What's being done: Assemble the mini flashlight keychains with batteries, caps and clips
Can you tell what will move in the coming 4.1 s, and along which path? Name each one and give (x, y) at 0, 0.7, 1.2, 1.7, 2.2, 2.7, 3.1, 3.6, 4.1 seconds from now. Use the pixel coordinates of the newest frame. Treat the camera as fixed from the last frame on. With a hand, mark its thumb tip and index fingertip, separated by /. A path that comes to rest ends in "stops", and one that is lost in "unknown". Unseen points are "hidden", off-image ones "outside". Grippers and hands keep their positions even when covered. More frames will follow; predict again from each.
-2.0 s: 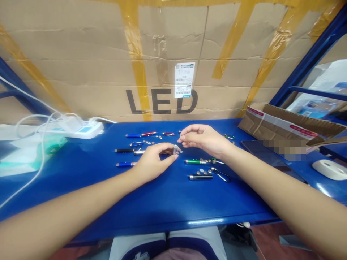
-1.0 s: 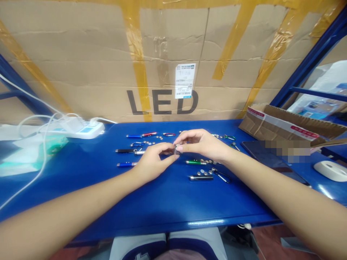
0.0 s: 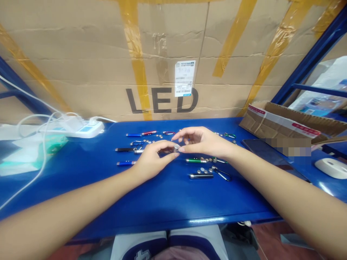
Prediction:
right hand: (180, 150)/(173, 141) (202, 146)/(197, 145) (198, 147)/(195, 144) (198, 146)/(196, 146) (197, 144)/(194, 145) (192, 145)/(192, 143) (192, 143)/(191, 144) (191, 141)/(191, 144) (192, 140)/(190, 141)

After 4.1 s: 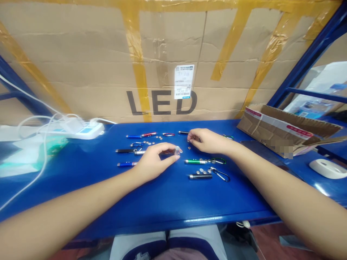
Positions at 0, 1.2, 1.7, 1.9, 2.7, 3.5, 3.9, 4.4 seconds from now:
button cell battery: hidden (182, 143) (179, 139) (178, 140) (177, 147) hidden hidden hidden
right hand: (191, 141)/(189, 143) (182, 140)/(183, 140) (180, 138)/(177, 133) (179, 140)/(176, 134) (178, 153)/(173, 147) (193, 146)/(191, 143) (203, 149)/(198, 148) (195, 149)/(194, 149)

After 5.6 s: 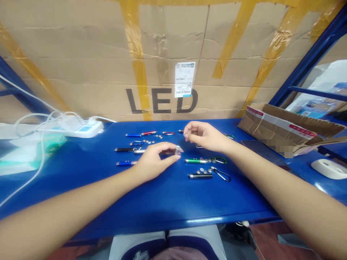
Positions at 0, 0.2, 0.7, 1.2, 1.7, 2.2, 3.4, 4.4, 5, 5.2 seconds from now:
button cell battery: (187, 139) (180, 141) (177, 146) hidden hidden hidden hidden hidden (197, 156) (197, 156)
right hand: (186, 138)/(186, 136) (183, 140)/(181, 138) (180, 149)/(176, 145) (182, 143)/(174, 134) (183, 152)/(180, 150) (184, 149)/(182, 149) (186, 150)/(184, 152) (181, 141)/(184, 140) (196, 152)/(194, 149) (198, 156)/(196, 153)

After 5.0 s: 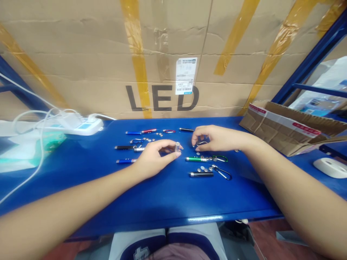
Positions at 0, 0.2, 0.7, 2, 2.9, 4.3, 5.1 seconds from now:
button cell battery: (198, 154) (198, 154) hidden (189, 146) (179, 143) (180, 147) (180, 147)
right hand: (197, 150)/(194, 147) (199, 154)/(197, 151) (200, 154)/(198, 149) (192, 146)/(188, 145) (180, 145)/(182, 143) (180, 149)/(176, 143) (180, 148)/(177, 142)

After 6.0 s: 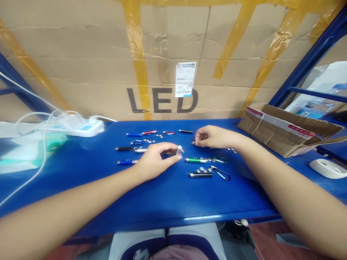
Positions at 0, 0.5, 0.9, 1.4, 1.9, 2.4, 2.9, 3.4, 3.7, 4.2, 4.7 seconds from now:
silver end cap with carabiner clip: (197, 142) (193, 141) (190, 137) (188, 136) (185, 138) (185, 139) (185, 140) (190, 139) (188, 132) (185, 138) (188, 140)
right hand: (196, 147)/(198, 146) (184, 136)/(189, 136) (185, 129)/(189, 132) (182, 136)/(189, 134) (185, 139)/(188, 142) (186, 140)/(187, 143) (186, 138)/(192, 139) (180, 143)/(194, 138) (184, 139)/(186, 132) (181, 146)/(178, 142) (185, 146)/(182, 146)

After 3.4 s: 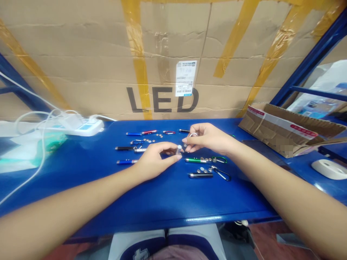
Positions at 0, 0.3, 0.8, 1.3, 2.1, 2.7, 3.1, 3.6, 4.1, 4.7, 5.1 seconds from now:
silver mini flashlight body: (179, 151) (178, 150) (179, 150) (178, 149) (177, 150) (176, 147) (175, 145) (175, 152) (174, 154) (169, 157) (168, 156)
silver end cap with carabiner clip: (190, 139) (189, 132) (185, 138) (188, 140) (187, 141) (187, 147) (185, 140) (182, 150) (181, 154) stops
left hand: (181, 156)/(181, 152) (182, 156)/(180, 152) (182, 155)/(182, 152) (181, 153)/(185, 153) (180, 155)/(182, 160) (179, 150)/(182, 154) (177, 145)/(180, 152) (178, 150)/(177, 161) (177, 152)/(174, 161) (174, 154)/(171, 160) (176, 153)/(171, 160)
right hand: (180, 142)/(194, 138) (184, 139)/(187, 131) (181, 146)/(178, 142) (185, 146)/(182, 146) (179, 148)/(179, 147) (180, 141)/(181, 148) (180, 142)/(180, 150) (179, 154)/(187, 161) (180, 156)/(188, 163) stops

